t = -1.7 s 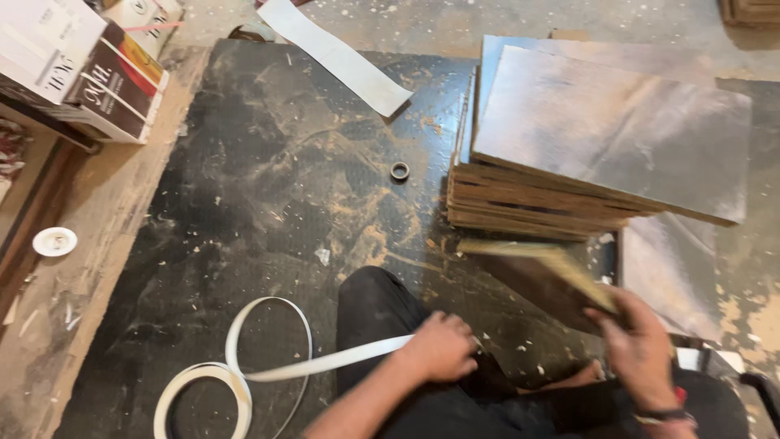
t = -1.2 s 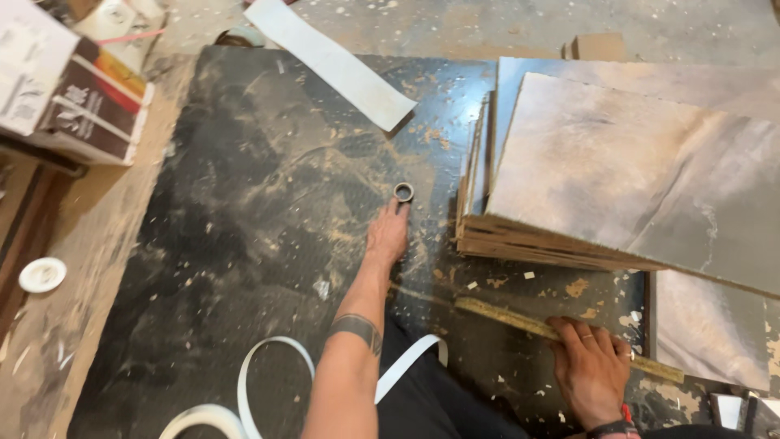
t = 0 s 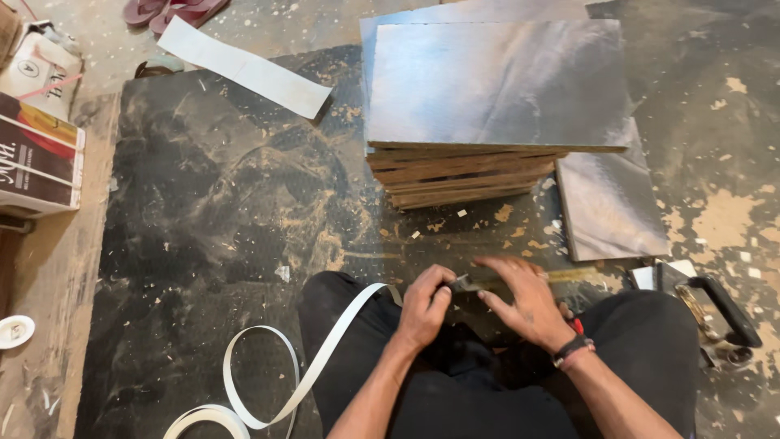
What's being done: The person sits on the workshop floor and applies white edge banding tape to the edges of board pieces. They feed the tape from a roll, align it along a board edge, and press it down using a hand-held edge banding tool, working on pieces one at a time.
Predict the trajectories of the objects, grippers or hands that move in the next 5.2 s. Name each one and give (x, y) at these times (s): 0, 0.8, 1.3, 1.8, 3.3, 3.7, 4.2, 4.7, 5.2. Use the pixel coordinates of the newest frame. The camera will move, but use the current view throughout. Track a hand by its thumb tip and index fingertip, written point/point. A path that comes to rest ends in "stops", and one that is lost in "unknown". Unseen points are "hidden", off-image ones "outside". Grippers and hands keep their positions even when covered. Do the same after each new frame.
laminated particle board piece: (536, 279) (531, 278) (531, 278) (531, 278) (476, 280) (480, 279) (480, 280) (513, 279) (519, 281)
small black tape roll: (461, 284) (470, 261) (472, 257) (469, 257) (480, 258) (482, 258) (484, 260) (464, 302) (463, 296)
left hand: (447, 291)/(449, 285) (465, 274)/(462, 260) (464, 270)/(459, 257) (461, 271)/(459, 262) (432, 294)/(427, 277) (435, 294)/(429, 277) (443, 294)/(436, 278) (450, 290)/(455, 278) (458, 275)/(454, 276)
right hand: (483, 295)/(481, 262) (469, 279)/(478, 269) (470, 275)/(475, 266) (468, 275)/(473, 266) (479, 263)/(479, 254) (482, 259)/(481, 251) (485, 258)/(482, 250) (468, 295)/(463, 295) (460, 293)/(466, 285)

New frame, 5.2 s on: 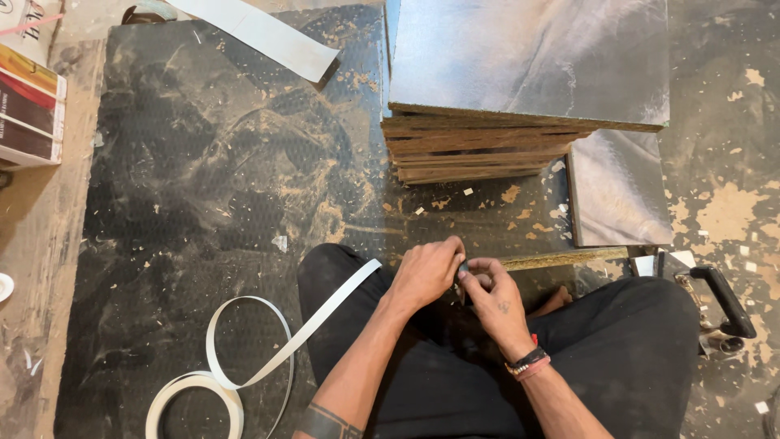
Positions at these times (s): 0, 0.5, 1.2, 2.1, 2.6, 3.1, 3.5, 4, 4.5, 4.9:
laminated particle board piece: (522, 263) (525, 262) (521, 251) (531, 260) (534, 260) (529, 258) (529, 257) (531, 231) (516, 258) (512, 262)
small black tape roll: (466, 276) (469, 279) (470, 269) (479, 288) (462, 297) (476, 300) (482, 301) (519, 290) (523, 294) (527, 295)
left hand: (461, 255)/(456, 255) (463, 258)/(457, 248) (452, 270)/(459, 250) (466, 276)/(460, 261) (467, 276)/(451, 265) (468, 273)/(454, 261) (462, 273)/(453, 242) (516, 248)/(503, 229) (502, 272)/(501, 246) (492, 274)/(484, 254)
right hand: (461, 273)/(467, 265) (463, 266)/(468, 256) (466, 262)/(474, 250) (465, 277)/(464, 275) (463, 274)/(455, 275) (479, 272)/(469, 274) (488, 274)/(478, 277) (534, 273)/(526, 271) (538, 278)/(531, 276) (543, 281)/(536, 278)

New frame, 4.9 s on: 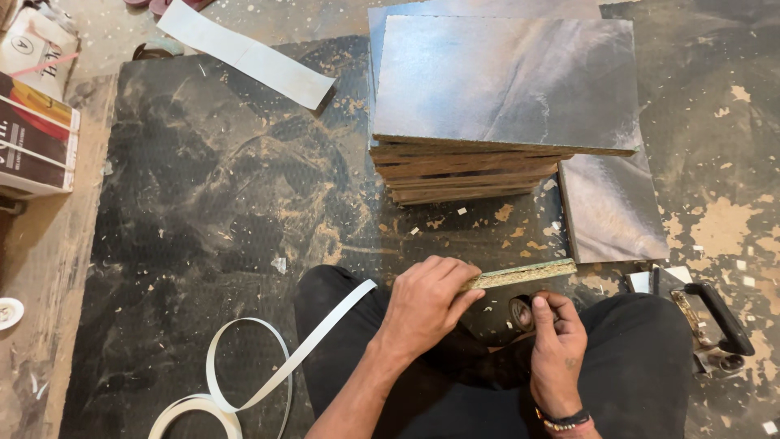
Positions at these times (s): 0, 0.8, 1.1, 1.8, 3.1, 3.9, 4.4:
laminated particle board piece: (502, 282) (514, 276) (507, 276) (502, 283) (510, 271) (508, 267) (521, 270)
small black tape roll: (523, 313) (516, 314) (507, 307) (508, 310) (514, 309) (481, 317) hidden
left hand: (483, 293)/(474, 274) (498, 291)/(489, 284) (490, 271)/(485, 261) (487, 267)/(487, 255) (487, 294)/(484, 266) (483, 288)/(473, 273) (495, 285)/(490, 268)
right hand: (538, 299)/(531, 296) (500, 311)/(514, 283) (488, 296)/(510, 272) (491, 292)/(511, 277) (493, 289)/(504, 297) (483, 288)/(477, 295) (447, 277)/(444, 281)

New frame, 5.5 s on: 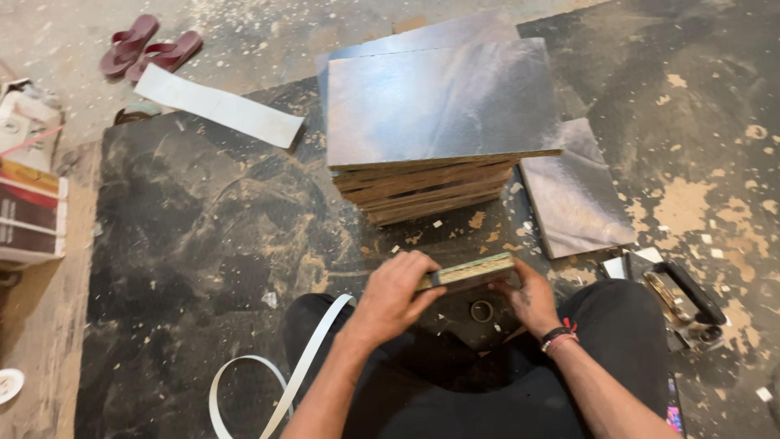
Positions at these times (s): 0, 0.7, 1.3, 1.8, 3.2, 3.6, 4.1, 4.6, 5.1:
laminated particle board piece: (466, 277) (483, 264) (468, 261) (469, 261) (464, 263) (485, 258) (459, 269) stops
white edge banding tape with roll: (274, 421) outside (217, 342) (288, 227) (215, 293) (227, 281) (240, 279) (253, 272) (243, 274)
left hand: (442, 292)/(431, 274) (334, 311)/(314, 295) (320, 272)/(316, 258) (444, 269)/(445, 258) (412, 278)/(408, 260) (477, 264)/(476, 256) (481, 268)/(479, 260) (494, 266)/(493, 257) (499, 259)/(497, 252)
right hand: (489, 283)/(500, 258) (525, 258)/(526, 236) (495, 256)/(493, 240) (495, 260)/(492, 227) (513, 252)/(503, 237) (515, 254)/(506, 235) (667, 259)/(696, 247) (654, 270)/(673, 276) (673, 257)/(686, 257)

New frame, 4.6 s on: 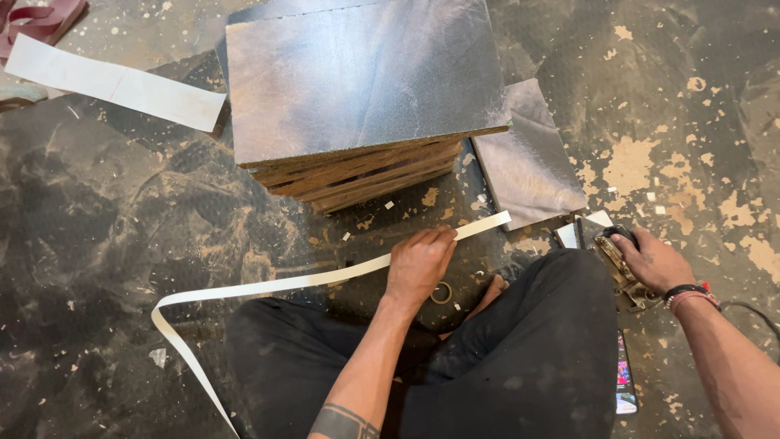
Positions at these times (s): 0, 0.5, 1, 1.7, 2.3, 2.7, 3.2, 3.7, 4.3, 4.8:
laminated particle board piece: (420, 255) (419, 251) (420, 251) (422, 249) (423, 251) (427, 249) (415, 246) (398, 258) (410, 256) (433, 241)
white edge banding tape with roll: (161, 302) (162, 300) (162, 301) (160, 302) (158, 303) (158, 304) (154, 308) (150, 315) (152, 312) (154, 310)
metal iron with black handle: (624, 266) (635, 258) (561, 212) (475, 230) (490, 227) (501, 221) (396, 266) (442, 239) (470, 228) (363, 283)
left hand: (451, 243)/(449, 234) (456, 236)/(453, 229) (456, 235)/(454, 229) (415, 255)/(421, 246) (396, 260)/(390, 257) (398, 260)/(391, 259) (356, 270)/(355, 265) (349, 276)/(346, 273) (351, 278)/(347, 274) (347, 272)/(341, 265)
right hand: (605, 231)/(621, 233) (622, 217)/(633, 214) (562, 161)/(569, 156) (462, 189)/(482, 178) (476, 183)/(483, 176) (495, 171)/(514, 173) (374, 215)/(398, 207) (438, 196)/(454, 194) (466, 179)/(487, 177) (349, 225)/(378, 223)

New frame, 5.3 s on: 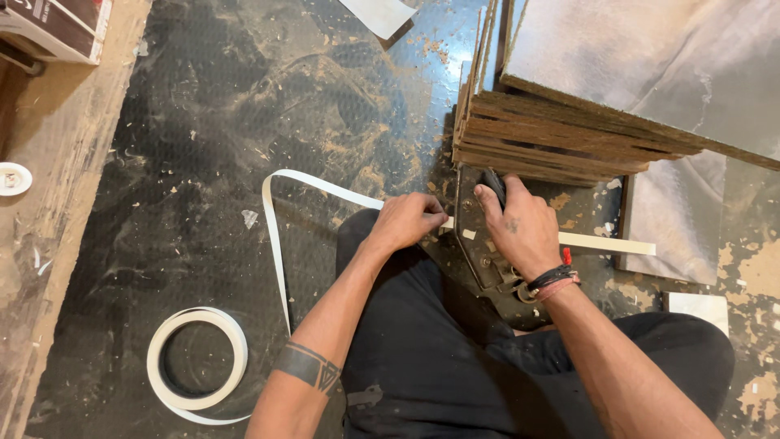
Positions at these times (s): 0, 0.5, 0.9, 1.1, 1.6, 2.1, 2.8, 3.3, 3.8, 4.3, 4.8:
laminated particle board piece: (561, 241) (561, 241) (561, 241) (561, 241) (561, 241) (528, 244) (543, 246) (545, 243) (539, 245) stops
white edge banding tape with roll: (273, 176) (278, 172) (271, 179) (277, 185) (290, 190) (301, 180) (315, 175) (318, 175) (311, 178) (309, 179) (300, 183)
metal iron with black handle: (500, 246) (500, 246) (499, 247) (498, 247) (502, 246) (586, 258) (702, 304) (718, 325) (737, 351) stops
left hand: (446, 217)/(439, 216) (452, 222)/(443, 224) (454, 220)/(447, 218) (453, 218)/(446, 207) (446, 210)/(450, 208) (447, 234)/(447, 220) (433, 235)/(436, 219) (430, 232)/(433, 217) (440, 234)/(443, 219) (445, 233)/(447, 218) (451, 240)/(454, 226)
right hand: (481, 186)/(501, 195) (480, 188)/(503, 194) (480, 188)/(500, 195) (479, 188)/(499, 197) (481, 193)/(503, 198) (575, 214)/(600, 219) (686, 284)/(699, 276) (655, 275)/(674, 253) (603, 260)/(605, 245) (606, 258)/(610, 244) (578, 219)/(580, 215)

